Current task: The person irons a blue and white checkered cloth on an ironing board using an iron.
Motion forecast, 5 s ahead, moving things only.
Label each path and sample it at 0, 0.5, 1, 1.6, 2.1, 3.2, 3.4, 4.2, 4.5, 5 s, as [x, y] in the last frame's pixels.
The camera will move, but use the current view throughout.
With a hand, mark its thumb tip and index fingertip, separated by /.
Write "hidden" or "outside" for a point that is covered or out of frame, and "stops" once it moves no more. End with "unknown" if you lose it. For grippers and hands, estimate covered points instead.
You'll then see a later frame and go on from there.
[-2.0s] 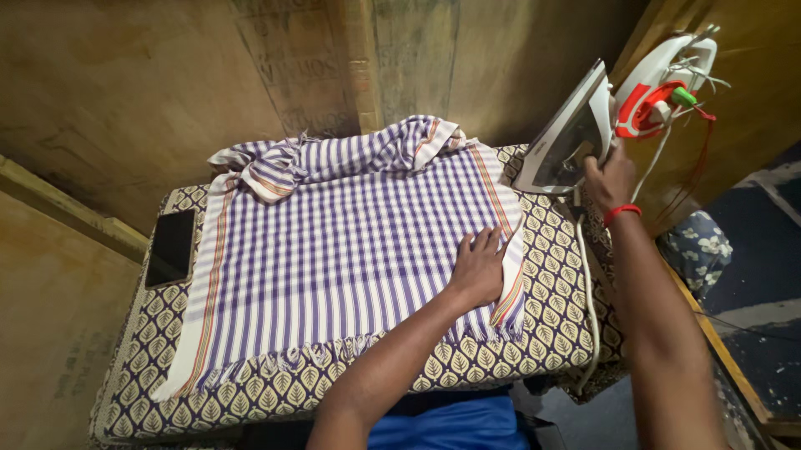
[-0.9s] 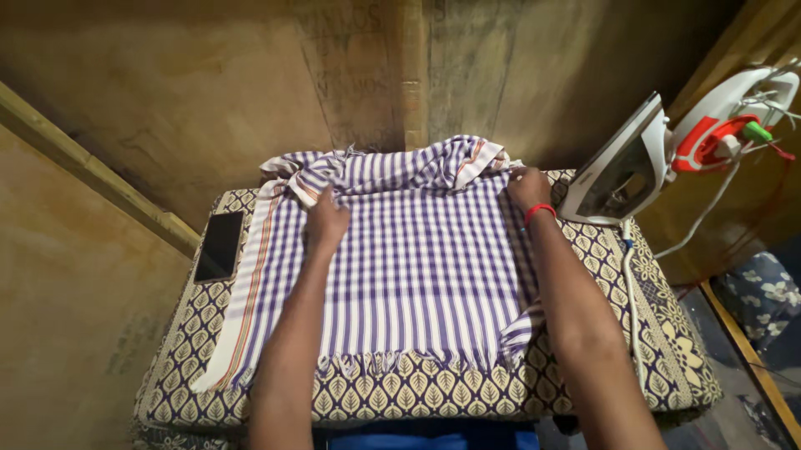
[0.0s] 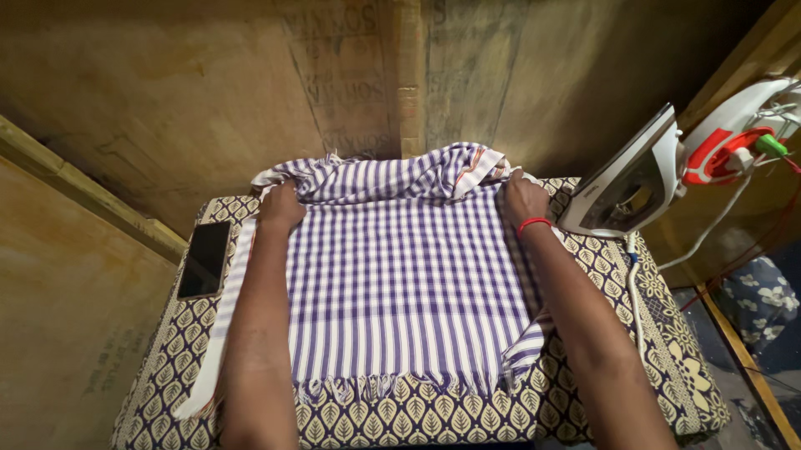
white and grey electric iron: [632, 184] [632, 184] [632, 184] [632, 184] [632, 184] [642, 187] [617, 219] [577, 297] [583, 315] [606, 323]
left hand: [296, 205]/[293, 190] [288, 201]/[290, 192] [283, 179]/[283, 169] [331, 265]/[314, 242] [380, 308]/[369, 292] [651, 394]/[637, 335] [646, 424]/[640, 363] [354, 254]/[325, 233] [310, 276]/[282, 276] [460, 229]/[439, 210]
right hand: [514, 186]/[520, 179] [508, 184]/[519, 176] [509, 166]/[514, 164] [488, 204]/[507, 172] [525, 337]/[527, 320] [649, 212]/[658, 191] [628, 214]/[634, 219] [588, 291]/[582, 242] [597, 315]/[590, 265] [622, 324]/[615, 273]

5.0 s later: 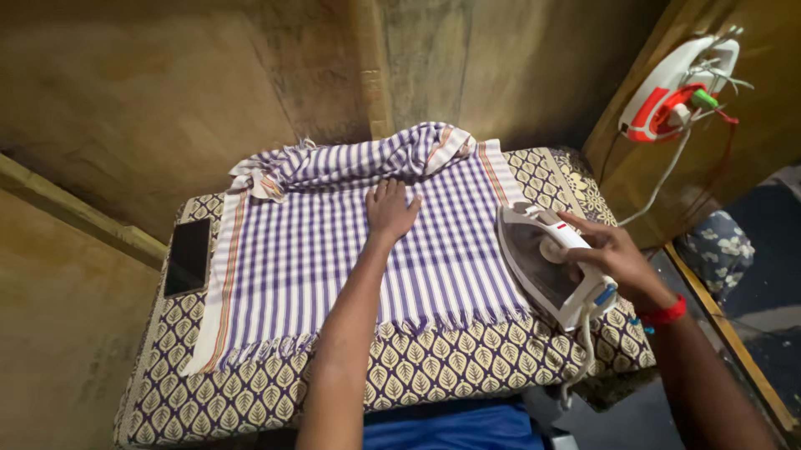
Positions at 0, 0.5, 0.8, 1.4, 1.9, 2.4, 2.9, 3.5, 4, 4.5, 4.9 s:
white and grey electric iron: [553, 262] [527, 232] [542, 244] [570, 281] [585, 293] [585, 292] [585, 291] [579, 286] [571, 286] [559, 266] [559, 265]
left hand: [423, 200]/[403, 186] [483, 220]/[477, 196] [483, 222]/[471, 196] [508, 236]/[509, 215] [515, 246]/[511, 218] [514, 246]/[510, 218] [515, 246]/[511, 218] [516, 246]/[512, 218] [512, 234]/[513, 211] [507, 230]/[508, 211] [505, 231]/[508, 211]
right hand: [564, 260]/[557, 218] [531, 224]/[533, 187] [557, 239]/[543, 197] [587, 283]/[584, 235] [603, 299]/[597, 253] [598, 297]/[595, 249] [599, 294]/[597, 248] [591, 288]/[593, 240] [581, 282]/[577, 235] [567, 254]/[562, 213] [567, 256]/[561, 212]

